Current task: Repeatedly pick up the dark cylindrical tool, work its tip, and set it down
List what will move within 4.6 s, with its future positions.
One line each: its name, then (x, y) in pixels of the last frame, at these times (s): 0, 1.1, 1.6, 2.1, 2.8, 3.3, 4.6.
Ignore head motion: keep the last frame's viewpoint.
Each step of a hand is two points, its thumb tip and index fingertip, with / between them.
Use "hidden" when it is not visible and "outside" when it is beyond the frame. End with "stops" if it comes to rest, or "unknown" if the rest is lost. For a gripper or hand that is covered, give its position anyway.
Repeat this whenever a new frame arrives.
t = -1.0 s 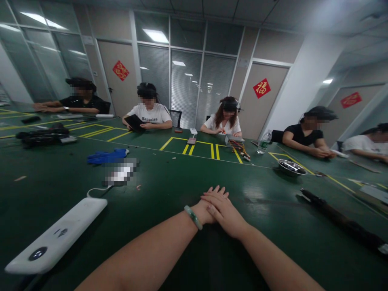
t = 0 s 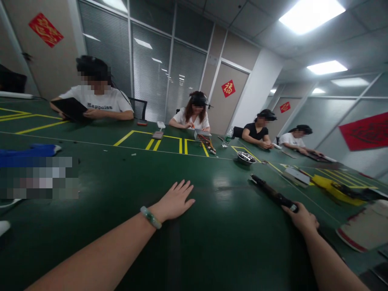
dark cylindrical electric screwdriver: (272, 193) (172, 185) (173, 187) (162, 192) (165, 190) (168, 191) (156, 189)
left hand: (196, 200)/(195, 187) (193, 199)/(199, 180) (195, 197)/(200, 185) (186, 195)/(191, 188) (187, 202)/(190, 199) (190, 201)/(191, 200) (190, 198)/(190, 196)
right hand: (286, 205)/(294, 204) (188, 196)/(192, 184) (215, 209)/(215, 205) (208, 189)/(206, 189) (203, 204)/(200, 205) (200, 202)/(200, 202) (197, 198)/(196, 198)

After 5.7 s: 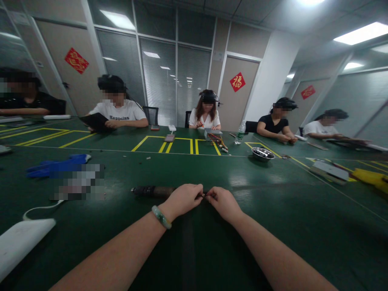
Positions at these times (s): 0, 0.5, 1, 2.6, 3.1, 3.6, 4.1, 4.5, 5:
dark cylindrical electric screwdriver: (163, 192) (162, 192) (163, 192) hidden (301, 192) (301, 192) (301, 192) (301, 192) hidden
left hand: (201, 198)/(201, 196) (201, 198)/(201, 197) (201, 198)/(201, 197) (206, 207)/(211, 194) (206, 207)/(210, 192) (200, 210)/(212, 195) (201, 215)/(212, 194) (206, 211)/(211, 192) (207, 211)/(212, 192)

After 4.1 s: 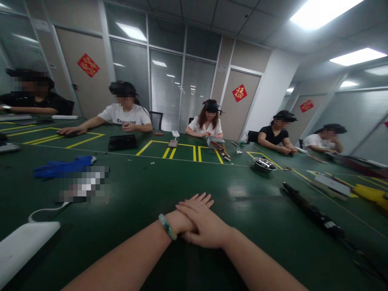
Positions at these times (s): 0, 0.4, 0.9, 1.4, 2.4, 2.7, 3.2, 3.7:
dark cylindrical electric screwdriver: (309, 209) (309, 209) hidden hidden (180, 198) stops
left hand: (205, 225)/(217, 203) (212, 221)/(216, 202) (213, 222)/(217, 201) (215, 221)/(218, 195) (210, 207)/(215, 200) (208, 209)/(211, 205) (211, 208)/(211, 206) (211, 208)/(210, 206)
right hand: (184, 240)/(177, 207) (298, 207)/(319, 206) unknown

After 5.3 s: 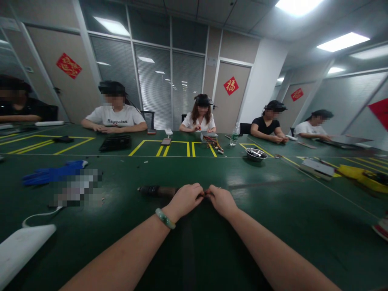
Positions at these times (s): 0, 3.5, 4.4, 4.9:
dark cylindrical electric screwdriver: (167, 192) (310, 190) (291, 191) (209, 184)
left hand: (203, 198)/(203, 197) (206, 212)/(211, 194) (206, 212)/(211, 193) (207, 212)/(214, 186)
right hand: (208, 195)/(208, 195) (312, 198)/(330, 198) (306, 204)/(310, 199) (225, 193)/(222, 183)

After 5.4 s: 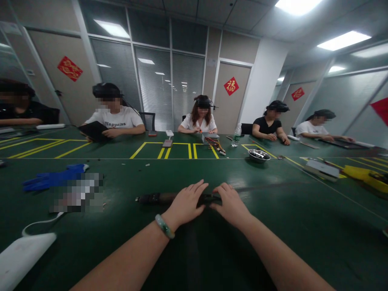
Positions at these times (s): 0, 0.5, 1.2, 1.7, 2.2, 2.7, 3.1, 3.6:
left hand: (204, 205)/(208, 185) (204, 206)/(205, 202) (206, 206)/(207, 204) (206, 206)/(206, 203) (206, 205)/(204, 204) (205, 206)/(204, 204) (206, 205)/(206, 205) (206, 206)/(209, 198)
right hand: (213, 206)/(214, 194) (231, 208)/(228, 210) (216, 198)/(212, 196) (215, 201)/(212, 197) (212, 204)/(210, 204) (212, 205)/(210, 205) (211, 202)/(209, 203) (212, 201)/(210, 201)

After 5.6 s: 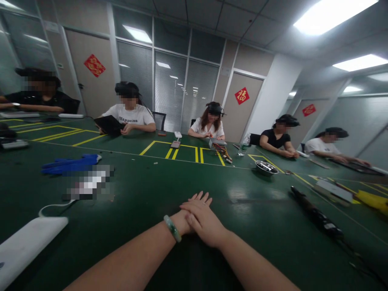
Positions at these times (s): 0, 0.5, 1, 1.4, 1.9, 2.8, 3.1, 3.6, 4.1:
dark cylindrical electric screwdriver: (315, 213) (315, 213) (315, 213) (313, 207) (314, 208) (258, 194) (240, 189) (177, 199) (176, 202)
right hand: (189, 216)/(181, 208) (191, 217)/(185, 207) (302, 207)/(319, 206) (315, 214)/(338, 220) (319, 218)/(338, 227) unknown

